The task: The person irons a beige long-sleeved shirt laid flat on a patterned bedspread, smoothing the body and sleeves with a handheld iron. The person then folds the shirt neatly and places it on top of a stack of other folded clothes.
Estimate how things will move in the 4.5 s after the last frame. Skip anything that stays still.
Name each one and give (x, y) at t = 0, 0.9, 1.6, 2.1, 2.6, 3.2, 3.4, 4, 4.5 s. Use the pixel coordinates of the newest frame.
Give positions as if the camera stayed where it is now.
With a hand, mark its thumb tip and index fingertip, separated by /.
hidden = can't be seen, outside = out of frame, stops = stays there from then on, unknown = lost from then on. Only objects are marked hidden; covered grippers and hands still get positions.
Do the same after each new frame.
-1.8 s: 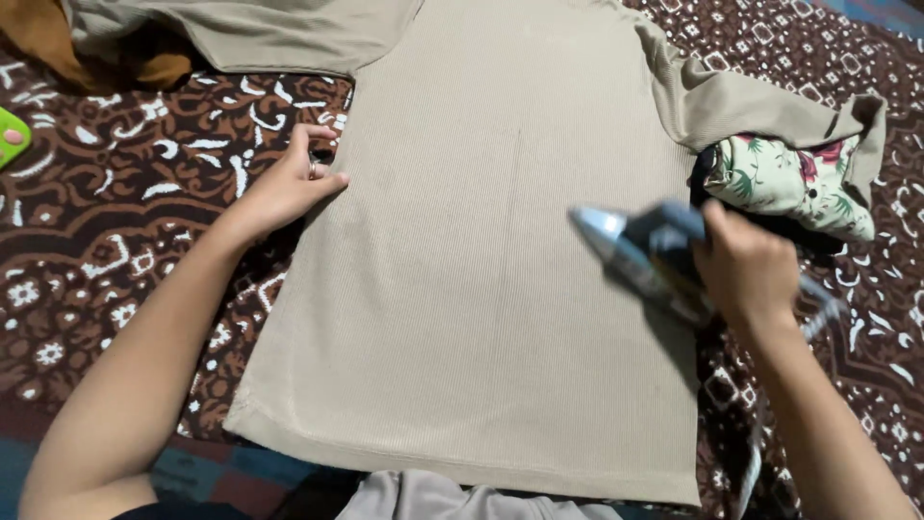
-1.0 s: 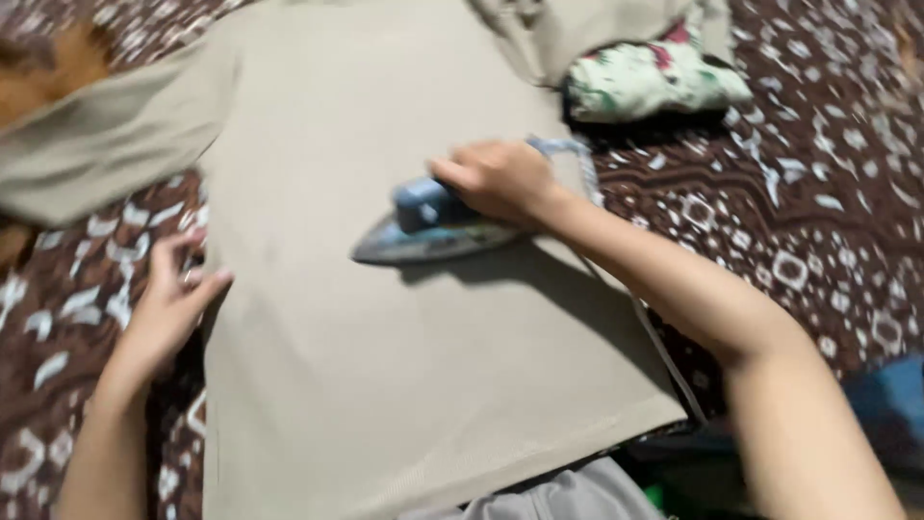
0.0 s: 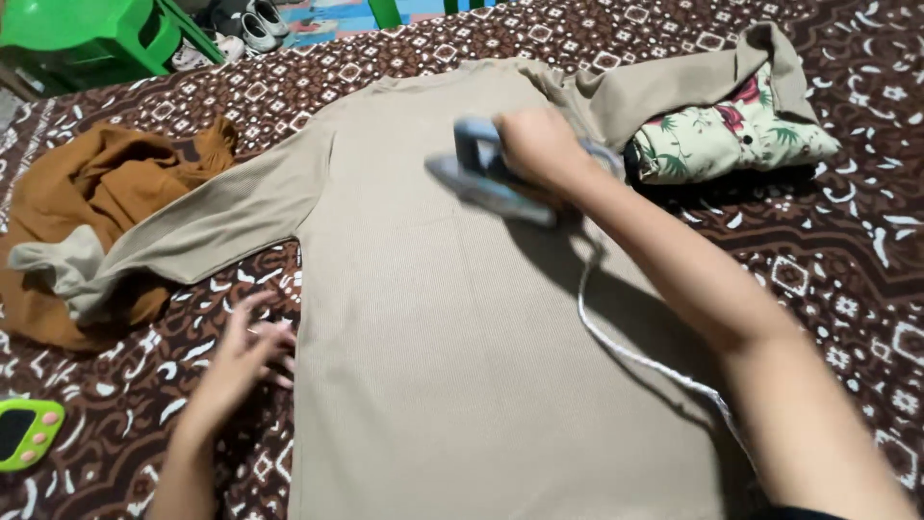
blue and grey clothes iron: (505, 181) (785, 201) stops
beige long-sleeved shirt: (484, 296) (467, 291) (459, 289) (466, 288) (458, 286) (506, 268) (510, 267) (500, 279) (507, 258)
left hand: (278, 329)/(270, 295) outside (353, 323)/(350, 292) (308, 404)/(296, 404) (347, 475)/(335, 504) (490, 507)/(517, 478) (511, 502)/(522, 450) (384, 202)/(417, 214) (412, 108)/(395, 107)

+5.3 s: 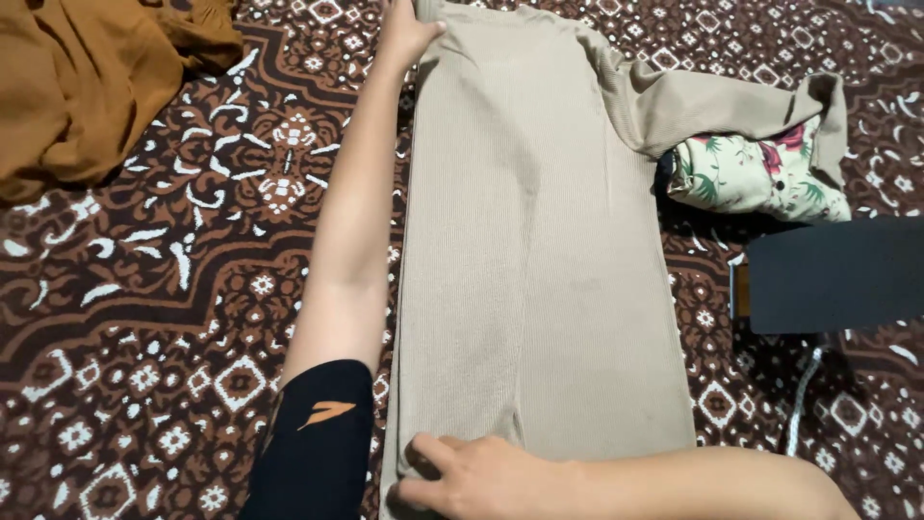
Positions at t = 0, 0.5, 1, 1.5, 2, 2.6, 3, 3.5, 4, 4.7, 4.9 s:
blue and grey clothes iron: (837, 274) (837, 274) (633, 198) (523, 157) (513, 158) (502, 138) (500, 111) (508, 402) (510, 173) (506, 432) (508, 348)
left hand: (444, 25)/outside (493, 412)/(511, 325) (505, 467)/(536, 402) (504, 483)/(542, 405) (499, 491)/(539, 410) (497, 501)/(546, 447) (491, 502)/(534, 463) (412, 362)/(434, 339) (375, 269)/(406, 234) (438, 301)/(457, 264) (426, 273)/(450, 250)
right hand: (436, 508)/(405, 494) (773, 519)/(747, 475) unknown

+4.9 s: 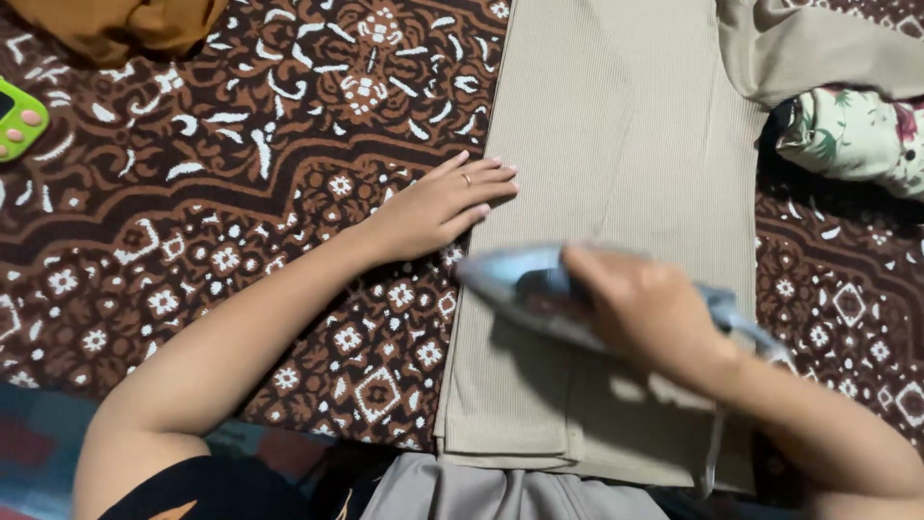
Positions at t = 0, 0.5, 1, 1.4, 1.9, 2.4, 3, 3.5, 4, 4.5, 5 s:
blue and grey clothes iron: (577, 299) (573, 395) (556, 333) (561, 268) (604, 147) (582, 269) (588, 187) (579, 168) (592, 206) (604, 247) (624, 252)
left hand: (490, 210)/(517, 189) (486, 189)/(514, 174) (483, 180)/(512, 172) (426, 114)/(473, 101) (423, 115)/(468, 98) (479, 165)/(509, 150) (471, 157)/(494, 143) (546, 430)/(578, 393) (530, 481)/(587, 464) (527, 487)/(583, 465) (529, 489)/(586, 469)
right hand: (573, 306)/(571, 264) (552, 431)/(537, 401) (548, 349)/(539, 300) (560, 251)/(558, 235) (558, 106)/(600, 90) (558, 278)/(557, 228) (561, 240)/(579, 190) (551, 182)/(587, 168) (578, 234)/(600, 218) (590, 294)/(607, 271) (617, 299)/(625, 272)

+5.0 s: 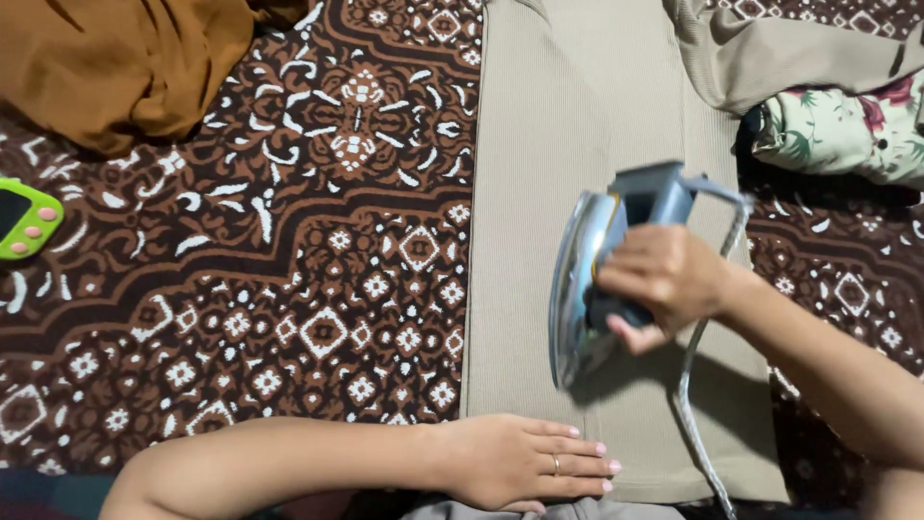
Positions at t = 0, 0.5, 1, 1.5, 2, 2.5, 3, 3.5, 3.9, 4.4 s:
blue and grey clothes iron: (609, 267) (595, 155) (555, 286) (583, 57) (591, 96) (587, 256) (620, 68) outside outside outside
left hand: (549, 515)/(604, 487) (550, 492)/(606, 488) (549, 487)/(607, 481) (550, 473)/(600, 469) unknown
right hand: (609, 314)/(614, 287) (577, 164)/(603, 158) (520, 313)/(552, 293) outside/(574, 22) (544, 35)/(579, 55) (538, 234)/(580, 234) outside/(615, 10) outside outside (901, 80)/(911, 83)

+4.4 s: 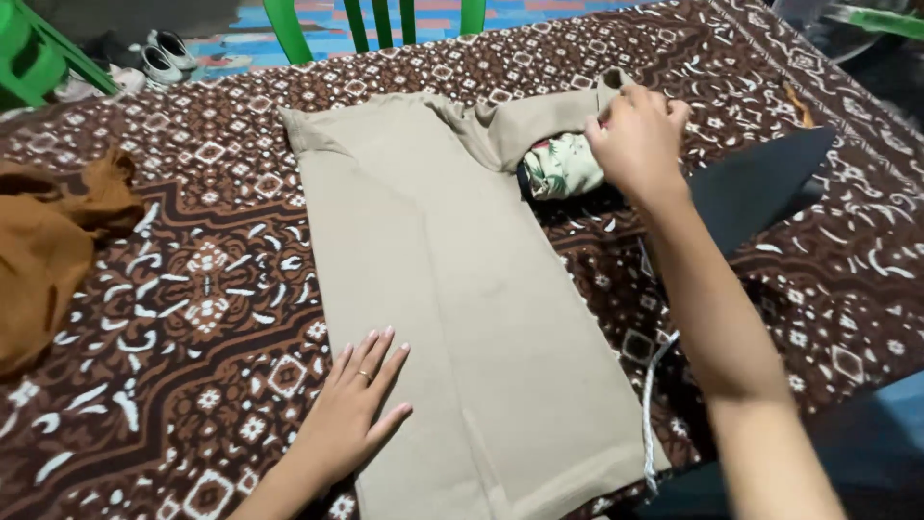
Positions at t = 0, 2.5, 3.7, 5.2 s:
beige long-sleeved shirt: (440, 282) (419, 306) (422, 294) (400, 312)
left hand: (409, 407)/(405, 347) outside/(48, 57) (497, 464)/(500, 470) (363, 202)/(356, 200)
right hand: (595, 121)/(608, 118) (477, 497)/(433, 453) (419, 137)/(413, 110) (516, 459)/(471, 458)

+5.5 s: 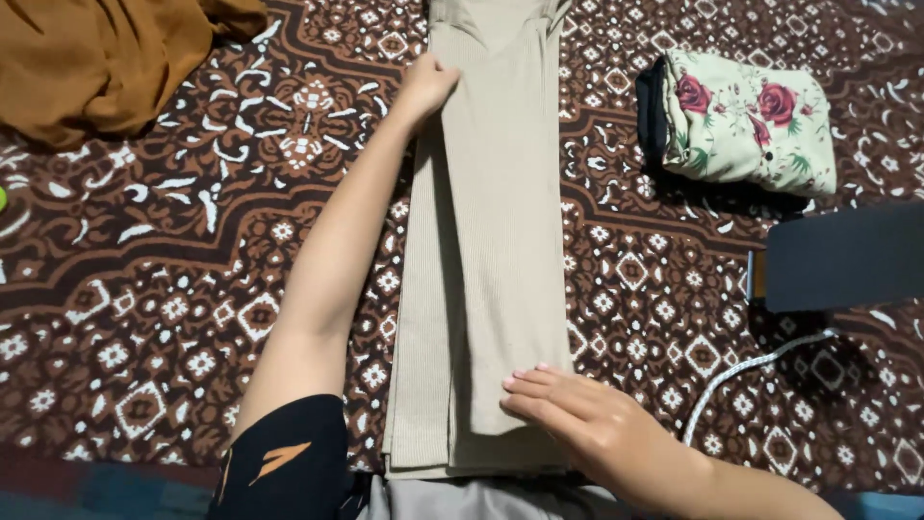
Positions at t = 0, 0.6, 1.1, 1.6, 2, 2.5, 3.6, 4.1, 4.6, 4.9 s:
blue and grey clothes iron: (845, 257) (845, 257) (845, 257) (532, 220) (500, 122) (515, 296) (548, 82) (581, 136) (507, 158) (500, 117)
left hand: (458, 75)/(447, 82) (481, 165)/(485, 101) (516, 435)/(544, 382) (507, 471)/(556, 411) (497, 480)/(546, 426) (506, 484)/(550, 461) (493, 360)/(504, 284) (495, 354)/(507, 280) (483, 428)/(533, 384) (481, 408)/(517, 365)
right hand: (544, 426)/(507, 403) (680, 407)/(672, 382) (899, 287)/(875, 285) (542, 197)/(560, 181) (510, 96)/(509, 83) (539, 288)/(537, 271) (587, 44)/(583, 46) (601, 100)/(616, 96) (529, 132)/(537, 123) (526, 99)/(520, 93)

